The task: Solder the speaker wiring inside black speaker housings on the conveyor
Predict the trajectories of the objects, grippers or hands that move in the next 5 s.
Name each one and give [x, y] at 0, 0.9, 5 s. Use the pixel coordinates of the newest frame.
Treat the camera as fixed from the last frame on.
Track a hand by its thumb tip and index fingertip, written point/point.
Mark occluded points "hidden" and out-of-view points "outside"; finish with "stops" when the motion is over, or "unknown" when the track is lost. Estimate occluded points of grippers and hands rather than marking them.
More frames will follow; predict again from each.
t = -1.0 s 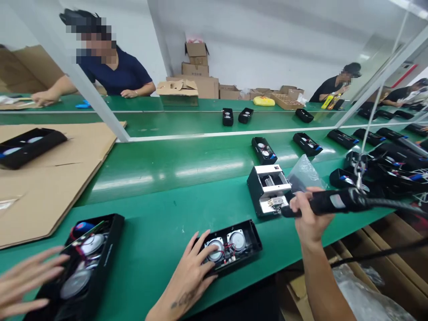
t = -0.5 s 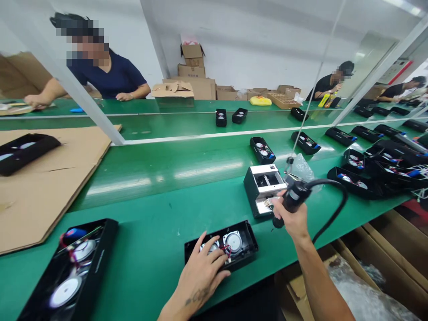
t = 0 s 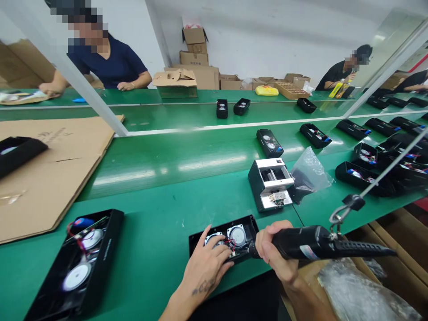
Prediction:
black electric screwdriver: [294, 243] [309, 259] [287, 194]
black speaker housing: [224, 242] [222, 247] [199, 150]
black speaker housing: [82, 263] [82, 263] [199, 236]
left hand: [234, 260]/[233, 255] [238, 258]/[241, 263] [187, 238]/[190, 227]
right hand: [266, 243]/[271, 234] [278, 256]/[282, 250] [206, 261]/[209, 227]

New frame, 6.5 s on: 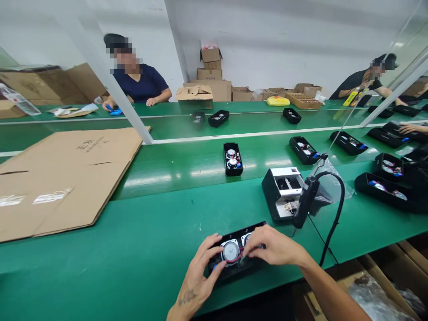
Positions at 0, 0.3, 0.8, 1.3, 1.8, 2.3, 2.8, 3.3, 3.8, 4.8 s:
black electric screwdriver: [306, 202] [306, 202] [306, 202] [306, 202] [306, 202] [306, 202] [306, 202] [306, 202] [307, 199] [319, 192]
black speaker housing: [237, 252] [241, 249] [243, 249] [242, 250] [243, 248] [240, 235] [241, 235] [241, 235] [242, 250] [241, 247]
left hand: [221, 260]/[224, 250] [220, 266]/[233, 265] [237, 276]/[234, 265] [237, 276]/[233, 268] [237, 274]/[236, 265] [233, 251]/[218, 244] [234, 253]/[223, 249] [233, 254]/[222, 250] [239, 275]/[231, 271] [239, 272]/[230, 269]
right hand: [248, 255]/[241, 260] [246, 265]/[236, 270] [248, 271]/[236, 274] [247, 271]/[238, 275] [246, 270]/[237, 270] [235, 247]/[232, 238] [235, 249]/[229, 238] [235, 250]/[229, 239] [305, 203]/[316, 193] [296, 195]/[305, 192]

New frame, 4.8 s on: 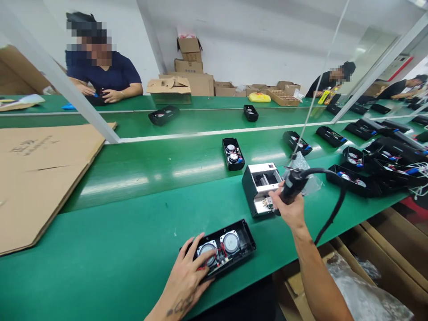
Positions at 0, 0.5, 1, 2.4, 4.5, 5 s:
black electric screwdriver: [290, 188] [269, 214] [239, 250] [253, 248] [249, 247] [239, 268]
black speaker housing: [219, 251] [226, 245] [224, 245] [226, 246] stops
left hand: [216, 277]/[206, 275] [225, 270]/[220, 266] [224, 268]/[227, 257] [226, 270]/[221, 267] [225, 269]/[225, 261] [222, 265]/[228, 258]

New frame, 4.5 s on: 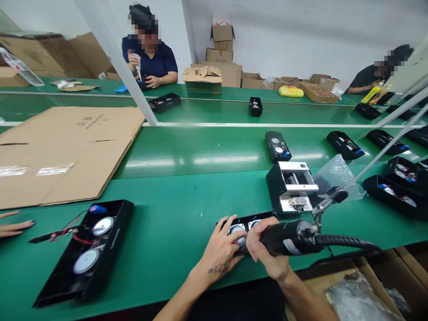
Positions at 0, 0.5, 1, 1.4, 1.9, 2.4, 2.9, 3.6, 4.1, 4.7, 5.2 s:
black electric screwdriver: [282, 239] [269, 255] [303, 245] [335, 223] [306, 197] [306, 197] [306, 197] [312, 190] [370, 218] [347, 208] [323, 192]
black speaker housing: [247, 232] [249, 232] [249, 228] [248, 221] [246, 222] [244, 221] [245, 231] [246, 238] stops
left hand: [245, 253]/[244, 247] [242, 250]/[248, 245] [241, 253]/[240, 248] [239, 239]/[239, 223] [240, 239]/[236, 228] [240, 239]/[234, 231] [247, 253]/[250, 240] [245, 250]/[251, 251] stops
right hand: [251, 241]/[255, 233] [234, 254]/[243, 252] [269, 239]/[275, 235] [314, 218]/[333, 211] [256, 230]/[252, 220] [255, 230]/[256, 222] [258, 244]/[255, 241] [302, 193]/[315, 185] [342, 201]/[352, 201] [320, 197]/[328, 195] [304, 189]/[311, 192]

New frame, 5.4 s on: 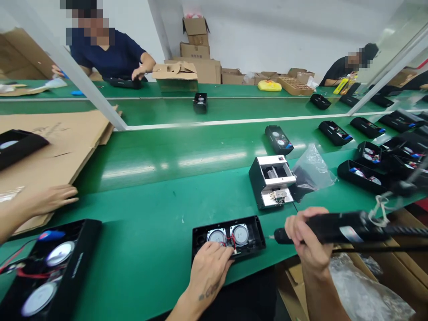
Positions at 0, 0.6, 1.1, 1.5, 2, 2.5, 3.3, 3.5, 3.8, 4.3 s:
black electric screwdriver: [324, 228] [308, 255] [305, 262] [307, 262] [300, 258] [299, 258] [310, 268] stops
left hand: [228, 253]/[232, 256] [236, 256]/[236, 247] [238, 254]/[238, 252] [238, 255]/[234, 249] [238, 254]/[232, 254] [238, 255]/[231, 257] [238, 255]/[239, 249] stops
right hand: [297, 222]/[304, 216] [279, 248]/[283, 242] [276, 255]/[281, 250] [277, 252]/[283, 248] [267, 250]/[272, 245] [266, 250]/[272, 245] [278, 257]/[282, 254] stops

